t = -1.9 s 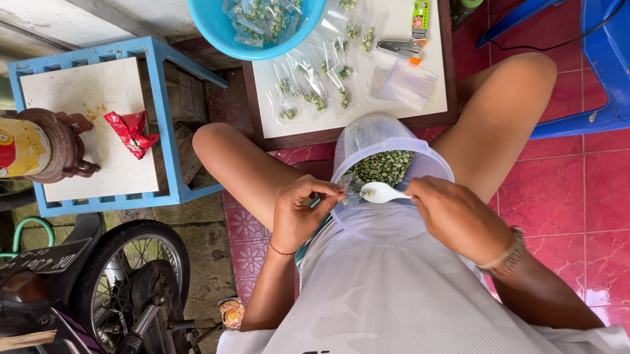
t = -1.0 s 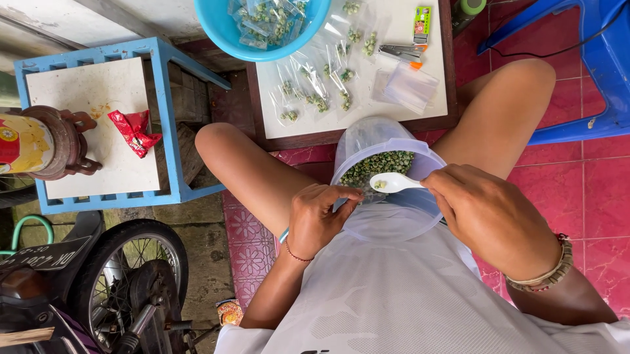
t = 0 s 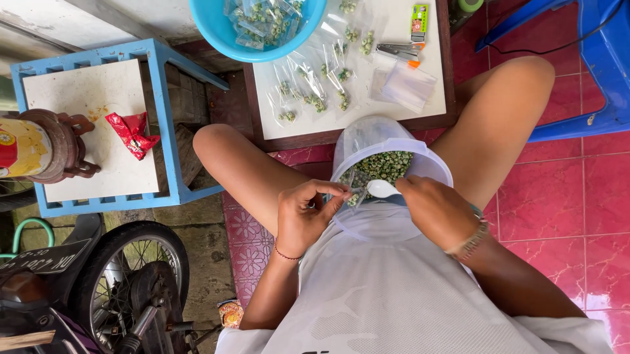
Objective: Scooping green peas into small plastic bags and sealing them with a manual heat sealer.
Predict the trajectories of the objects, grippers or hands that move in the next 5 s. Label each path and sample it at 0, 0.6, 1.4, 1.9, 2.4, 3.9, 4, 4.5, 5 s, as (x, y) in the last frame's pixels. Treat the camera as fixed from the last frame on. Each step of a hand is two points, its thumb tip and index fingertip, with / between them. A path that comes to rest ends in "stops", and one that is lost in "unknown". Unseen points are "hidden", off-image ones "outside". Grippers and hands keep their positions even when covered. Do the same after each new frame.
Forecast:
white plastic spoon: (386, 189) (372, 178) (372, 179) (374, 185) (377, 189) (395, 184) (394, 184) (389, 180) (383, 179)
left hand: (351, 192)/(345, 193) (351, 194)/(343, 194) (356, 192)/(344, 188) (356, 193)/(345, 190) (356, 198)/(348, 194) (361, 203)/(350, 200) stops
right hand: (417, 196)/(404, 194) (397, 182)/(388, 178) (403, 186)/(389, 179) (405, 189)/(394, 186) (407, 194)/(401, 197) (433, 194)/(427, 192) (435, 195)/(428, 194) (432, 191)/(423, 191) (423, 190)/(417, 191)

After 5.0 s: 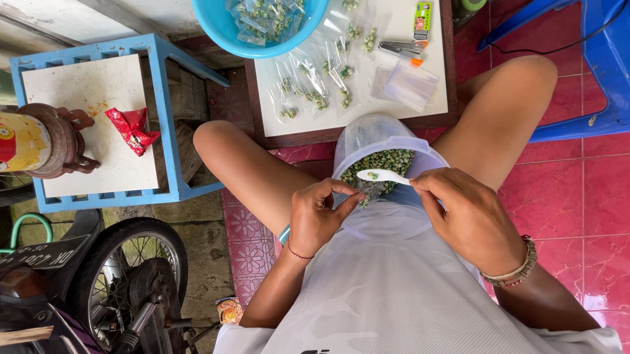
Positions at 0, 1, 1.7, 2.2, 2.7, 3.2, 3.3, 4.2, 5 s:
translucent purple bucket of peas: (388, 175) (388, 175) (388, 175) (388, 175) (386, 179) (441, 127) (464, 66) outside outside
white plastic spoon: (384, 176) (371, 208) (375, 206) (375, 187) outside stops
small clear bag of peas: (365, 195) (290, 117) (303, 102) (306, 101) (306, 101) (306, 101) (306, 101) (306, 101) (299, 99)
left hand: (362, 196)/(352, 195) (281, 121)/(276, 126) (292, 100)/(289, 102) (298, 110)/(297, 110) (299, 141)/(301, 137) (289, 130)/(286, 122) (287, 127)/(285, 120) (293, 123)/(292, 116) (289, 111)/(294, 107)
right hand: (423, 187)/(418, 188) (404, 212)/(394, 211) (402, 210)/(392, 207) (408, 203)/(393, 192) (421, 180)/(447, 175) (511, 111)/(501, 91) (542, 50)/(531, 32) outside (370, 99)/(364, 97)

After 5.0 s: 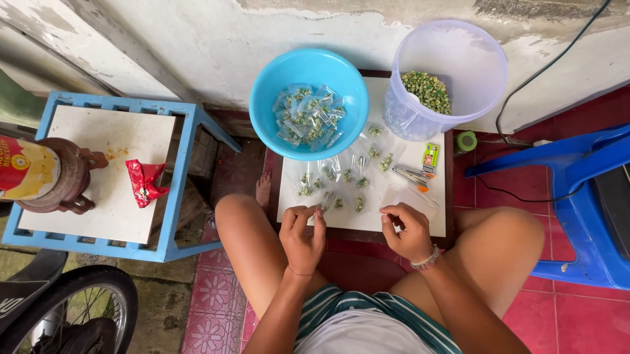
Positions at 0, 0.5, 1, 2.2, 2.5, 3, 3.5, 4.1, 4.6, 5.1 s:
small clear bag of peas: (325, 202) (376, 170) (391, 158) (387, 154) stops
left hand: (315, 211)/(321, 209) (369, 157)/(374, 152) (378, 155)/(379, 137) (373, 150)/(378, 139) (370, 145)/(377, 142) (373, 150)/(373, 145) (368, 148)/(373, 143) (362, 148)/(367, 146) (368, 150)/(375, 145) (375, 158)/(377, 143)
right hand: (385, 214)/(381, 211) (402, 160)/(396, 160) (408, 151)/(407, 150) (403, 152)/(404, 144) (401, 151)/(399, 145) (399, 151)/(403, 144) (399, 154)/(399, 146) (397, 148)/(394, 146) (400, 151)/(398, 146) (400, 153)/(400, 148)

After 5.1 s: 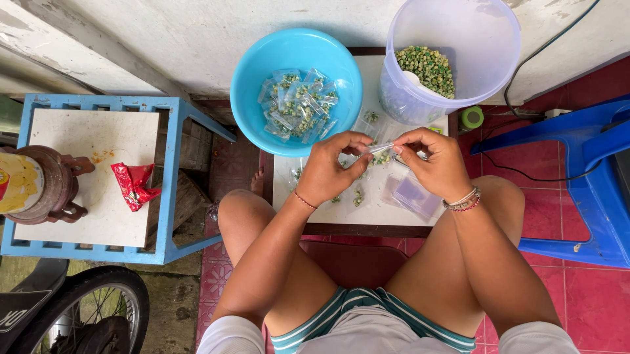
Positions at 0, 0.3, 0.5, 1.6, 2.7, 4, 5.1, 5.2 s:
metal stapler with orange tips: hidden hidden hidden (420, 129) (403, 135) stops
left hand: (370, 157)/(372, 140) (382, 156)/(379, 145) (377, 152)/(378, 146) (377, 157)/(380, 150) (378, 156)/(377, 152) (372, 150)/(369, 152) (376, 156)/(373, 158) (373, 155)/(372, 156)
right hand: (398, 149)/(397, 143) (394, 149)/(394, 145) (397, 146)/(394, 137) (430, 129)/(422, 115) (385, 161)/(389, 137) (378, 161)/(383, 134) (381, 162)/(386, 141) (380, 161)/(386, 140)

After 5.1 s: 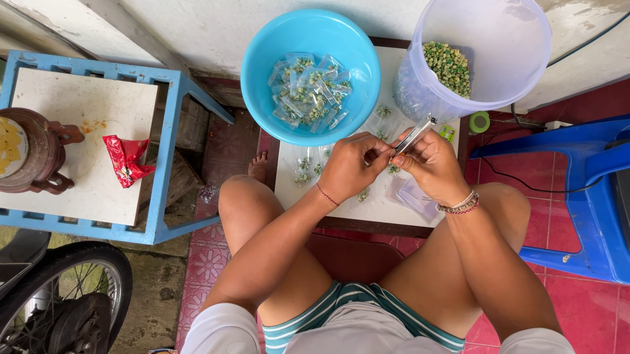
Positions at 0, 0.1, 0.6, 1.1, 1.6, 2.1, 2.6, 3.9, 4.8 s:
small clear bag of peas: (363, 195) (363, 195) (363, 195) (361, 189) (387, 160) (387, 152) (394, 148) stops
metal stapler with orange tips: (414, 136) (414, 136) (411, 147) (369, 168) (434, 153) (429, 149) (443, 143) stops
left hand: (391, 153)/(387, 155) (388, 151)/(386, 153) (297, 74)/(291, 61) (295, 77)/(288, 64) (384, 154)/(383, 126) (379, 139)/(379, 119) (378, 142)/(381, 134) (374, 138)/(379, 134) (375, 133)/(380, 131)
right hand: (392, 159)/(399, 138) (392, 158)/(400, 137) (407, 163)/(396, 160) (363, 179)/(378, 177) (402, 158)/(409, 153) (394, 155)/(400, 150) (409, 142)/(414, 136) (409, 140)/(411, 133) (411, 138)/(408, 132)

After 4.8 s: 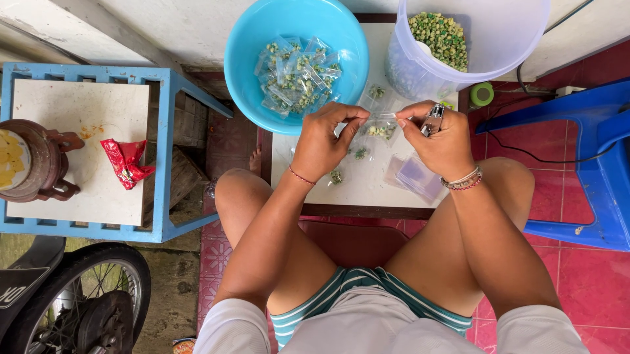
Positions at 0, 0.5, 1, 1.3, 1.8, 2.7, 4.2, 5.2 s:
small clear bag of peas: (381, 126) (379, 128) (380, 124) (378, 127) (381, 129) (393, 142) (406, 155) (402, 156)
metal stapler with orange tips: (432, 120) (427, 121) (403, 127) (421, 123) (428, 123) (421, 123) (424, 130) (415, 133)
left hand: (362, 117)/(367, 114) (363, 125)/(366, 116) (357, 116)/(362, 116) (362, 118)/(369, 117) (381, 136)/(380, 125) (396, 142)/(396, 138) (401, 148)/(395, 138) (400, 146)/(391, 152)
right hand: (402, 119)/(398, 113) (394, 126)/(394, 114) (396, 116)/(390, 115) (398, 125)/(396, 121) (399, 125)/(398, 118) (431, 101)/(404, 123) (452, 97)/(424, 125) (440, 103)/(412, 129)

